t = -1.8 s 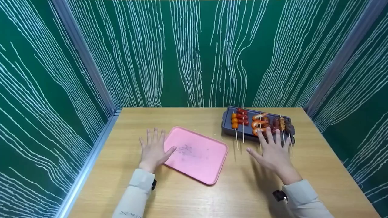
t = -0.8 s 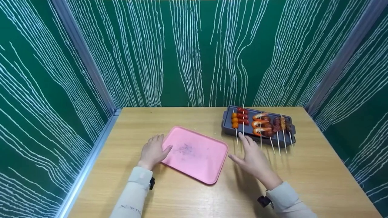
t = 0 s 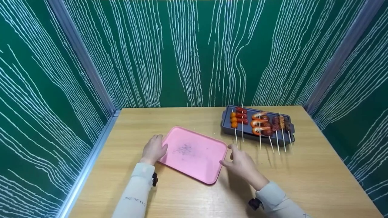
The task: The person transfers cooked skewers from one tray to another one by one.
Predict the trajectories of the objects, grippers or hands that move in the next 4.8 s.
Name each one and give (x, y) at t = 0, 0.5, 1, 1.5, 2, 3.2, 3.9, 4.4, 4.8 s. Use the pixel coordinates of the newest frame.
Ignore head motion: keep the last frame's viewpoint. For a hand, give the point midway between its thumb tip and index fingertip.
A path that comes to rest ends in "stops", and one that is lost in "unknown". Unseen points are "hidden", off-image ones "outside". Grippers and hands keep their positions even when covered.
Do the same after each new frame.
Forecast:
pink plastic tray: (193, 154) (193, 154) (193, 154) (193, 154) (193, 155) (196, 157) (198, 158) (201, 159) (204, 159)
left hand: (172, 138) (171, 140) (171, 142) (169, 146) (168, 147) (171, 153) (172, 157) (175, 160) (178, 162)
right hand: (232, 153) (231, 159) (231, 162) (229, 164) (230, 165) (236, 165) (239, 164) (242, 161) (245, 162)

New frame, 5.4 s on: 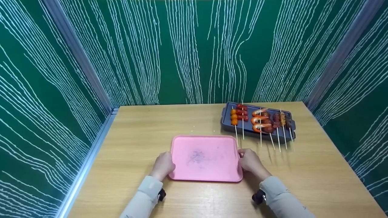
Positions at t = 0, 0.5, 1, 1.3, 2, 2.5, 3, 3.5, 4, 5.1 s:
left hand: (180, 162) (180, 157) (180, 155) stops
right hand: (247, 156) (250, 155) (257, 143) (264, 137) (281, 124) (293, 123) (298, 131) (302, 138) (297, 140) (297, 133)

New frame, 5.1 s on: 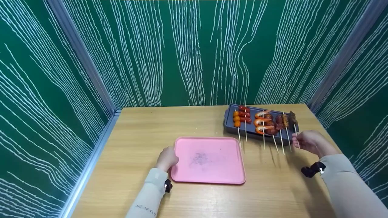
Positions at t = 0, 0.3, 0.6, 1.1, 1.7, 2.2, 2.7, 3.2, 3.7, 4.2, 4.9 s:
dark brown meat skewer: (294, 124) (291, 119) (288, 115) (279, 108) (265, 107) (253, 112) (244, 121) (238, 132) (233, 144) (234, 151) (235, 155)
right hand: (301, 135) (298, 131) (294, 127) (285, 123) (273, 123) (263, 131) (254, 141) (248, 151) (243, 162) (246, 165) (246, 169)

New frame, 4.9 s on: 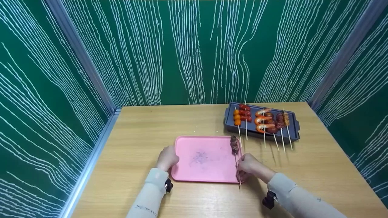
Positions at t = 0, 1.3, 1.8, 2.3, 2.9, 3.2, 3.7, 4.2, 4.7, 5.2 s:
right hand: (246, 167) (244, 158) (253, 138) (267, 127) (281, 125) (286, 127) (295, 130) (301, 137) (301, 139) (295, 143)

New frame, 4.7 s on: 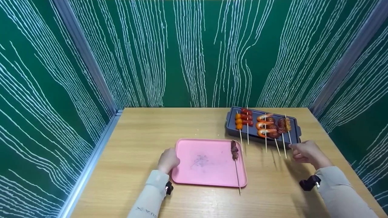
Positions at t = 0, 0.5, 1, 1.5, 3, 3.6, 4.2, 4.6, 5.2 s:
golden chicken skewer: (289, 130) (288, 130) (288, 130) (290, 130) (268, 121) (249, 128) (237, 138) (232, 147) (231, 155)
right hand: (302, 145) (296, 148) (294, 145) (296, 143) (277, 142) (262, 149) (250, 160) (246, 167) (242, 174)

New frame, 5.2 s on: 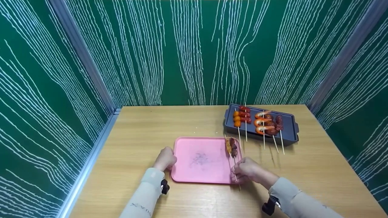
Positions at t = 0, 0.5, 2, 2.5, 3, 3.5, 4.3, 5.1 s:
right hand: (240, 170) (240, 172) (242, 160) (250, 144) (262, 133) (275, 128) (290, 134) (288, 141)

